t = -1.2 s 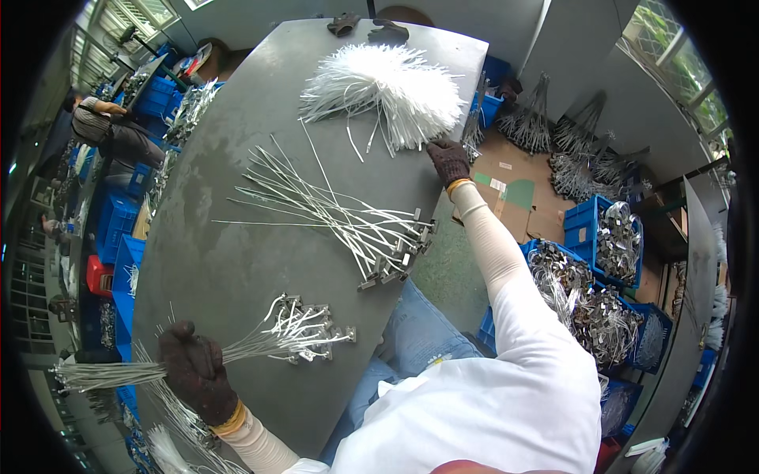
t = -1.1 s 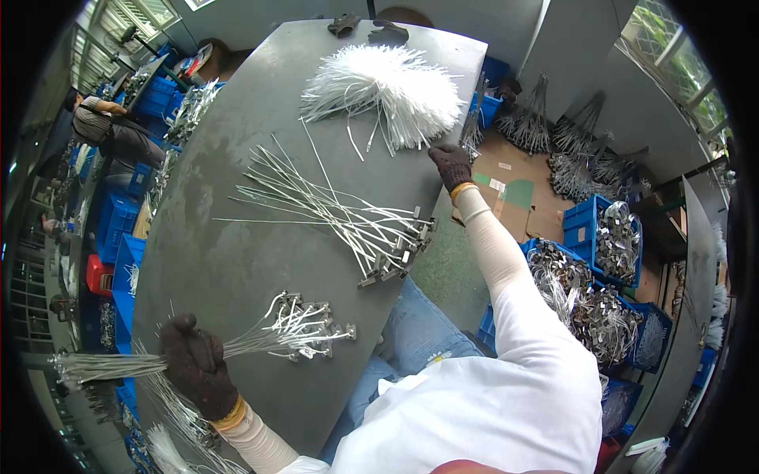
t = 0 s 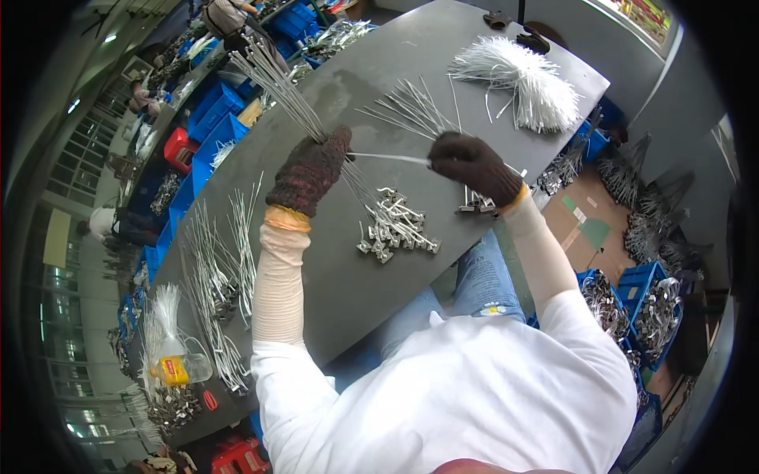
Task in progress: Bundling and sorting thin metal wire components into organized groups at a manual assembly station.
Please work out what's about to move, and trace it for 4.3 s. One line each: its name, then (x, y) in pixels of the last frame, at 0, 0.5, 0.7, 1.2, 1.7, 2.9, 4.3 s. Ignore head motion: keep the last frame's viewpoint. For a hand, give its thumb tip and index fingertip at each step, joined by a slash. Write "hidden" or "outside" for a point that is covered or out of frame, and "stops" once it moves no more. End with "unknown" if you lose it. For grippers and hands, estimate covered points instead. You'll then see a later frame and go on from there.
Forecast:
bundle of thin metal wires with bracket ends: (347, 169) (345, 168) (348, 151) (344, 169) (356, 156) (335, 164) (339, 158)
thin white tie strip: (389, 158) (339, 200) (343, 187) (356, 147) hidden hidden (364, 139)
left hand: (347, 133)/(344, 150) (349, 144)/(349, 150) (360, 140)/(358, 143) (345, 167)/(342, 166) (378, 189)/(377, 181) (363, 197)/(357, 184) (364, 177)/(351, 167)
right hand: (433, 170)/(431, 167) (364, 199)/(366, 193) (368, 152)/(359, 141) (375, 136)/(376, 139) (362, 150)/(362, 143) (383, 163)/(349, 154) (385, 149)/(378, 152)

